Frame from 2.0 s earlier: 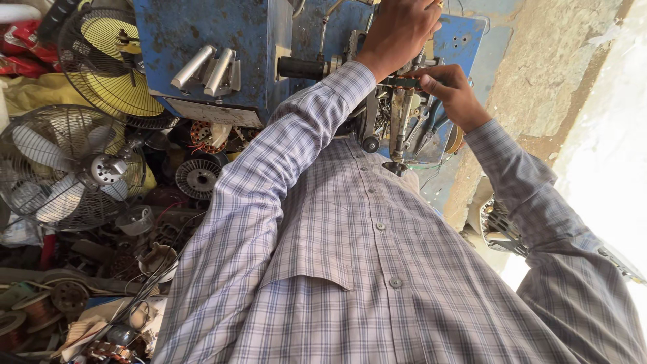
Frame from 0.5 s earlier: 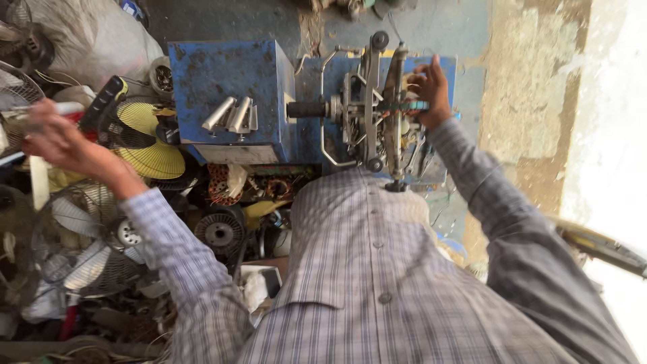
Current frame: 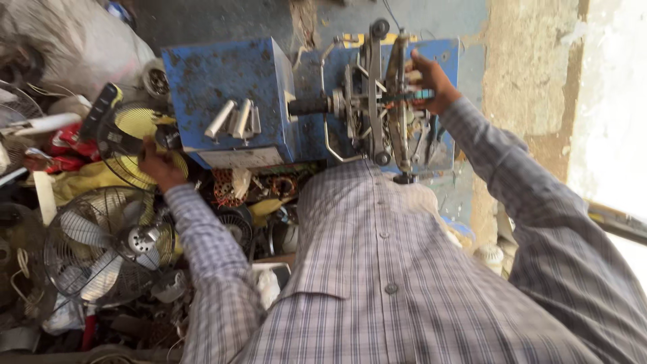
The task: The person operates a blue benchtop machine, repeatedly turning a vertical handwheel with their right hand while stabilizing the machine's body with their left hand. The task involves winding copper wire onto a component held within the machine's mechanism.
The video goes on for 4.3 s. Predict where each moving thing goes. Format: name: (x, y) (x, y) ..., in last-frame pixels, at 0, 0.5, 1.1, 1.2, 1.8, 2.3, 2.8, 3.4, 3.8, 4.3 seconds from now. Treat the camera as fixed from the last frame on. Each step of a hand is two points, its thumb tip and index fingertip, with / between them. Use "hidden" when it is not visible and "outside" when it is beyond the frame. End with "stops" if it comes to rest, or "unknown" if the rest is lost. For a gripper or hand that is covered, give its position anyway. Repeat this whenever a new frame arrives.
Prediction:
left hand: (145, 135)/(150, 137) (267, 183)/(257, 174) (304, 164)/(307, 168) (307, 163)/(310, 166) (311, 160)/(310, 161) (216, 173)/(218, 170) (175, 122)/(175, 113) (172, 125)/(169, 121) (172, 124)/(172, 117) (173, 125)/(177, 116)
right hand: (414, 48)/(408, 68) (390, 77)/(392, 63) (390, 75)/(397, 66) (388, 74)/(397, 64) (391, 76)/(397, 57) stops

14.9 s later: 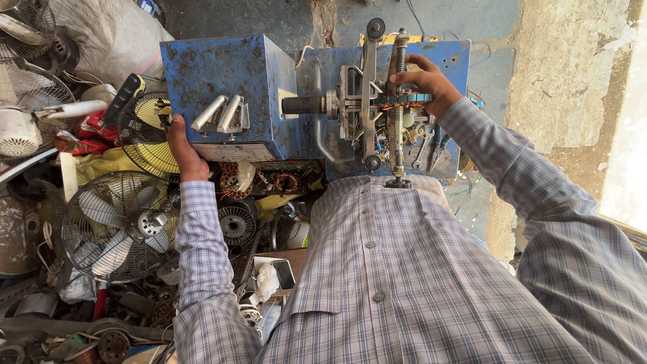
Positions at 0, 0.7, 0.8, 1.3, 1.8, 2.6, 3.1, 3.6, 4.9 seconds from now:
left hand: (176, 120)/(186, 111) (176, 120)/(186, 110) (176, 119)/(186, 110) (176, 119)/(187, 111) (176, 120)/(185, 112) (176, 120)/(185, 113) (177, 118)/(189, 124) (176, 118)/(180, 114) (365, 83)/(370, 82)
right hand: (394, 81)/(400, 59) (394, 81)/(401, 59) (395, 81)/(401, 59) (395, 81)/(402, 58) (394, 81)/(401, 58) (394, 81)/(401, 58) (403, 72)/(408, 59) (375, 120)/(389, 104) (419, 91)/(418, 84)

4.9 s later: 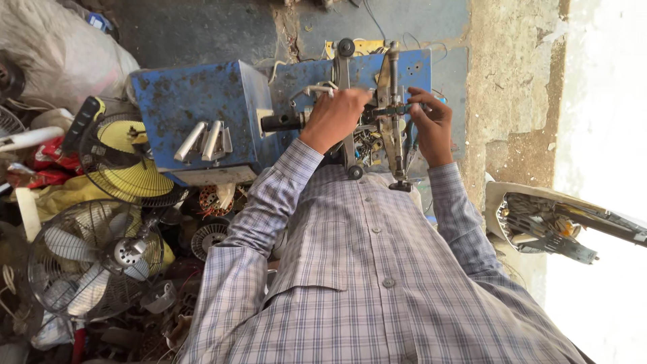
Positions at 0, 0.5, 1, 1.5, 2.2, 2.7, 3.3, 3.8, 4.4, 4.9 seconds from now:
teal stator with copper windings: (390, 110) (393, 104) (394, 96) (395, 96) (398, 107) (398, 107) (398, 107) (393, 108) (400, 101) (396, 107)
left hand: (359, 102)/(363, 100) (383, 86)/(381, 87) (395, 122)/(393, 119) (394, 120)/(397, 112) (382, 128)/(384, 124) (393, 101)/(389, 99) (386, 81)/(378, 79) (382, 62)/(379, 65) (376, 45)/(371, 52) (371, 47)/(373, 47)
right hand: (411, 107)/(409, 100) (421, 100)/(418, 92) (418, 102)/(422, 97) (413, 96)/(402, 84) (401, 122)/(399, 106) (396, 131)/(401, 112) (396, 135)/(401, 118) (425, 93)/(413, 97) (410, 93)/(418, 83) (405, 160)/(400, 160)

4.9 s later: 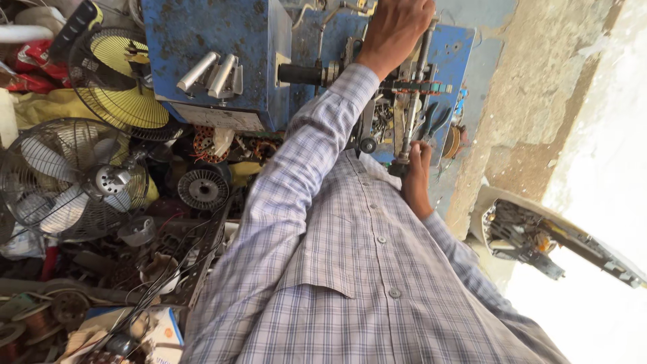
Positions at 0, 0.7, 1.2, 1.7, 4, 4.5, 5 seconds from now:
teal stator with copper windings: (421, 87) (411, 88) (406, 86) (402, 82) (404, 84) (398, 82) (408, 80)
left hand: (414, 10)/(416, 10) (419, 12)/(418, 10) (425, 11)/(421, 11) stops
right hand: (417, 146)/(410, 145) (433, 88)/(423, 73) (422, 88)/(419, 73) (391, 87)/(394, 83) (417, 86)/(405, 81) (412, 82)/(404, 78) (443, 38)/(421, 56)

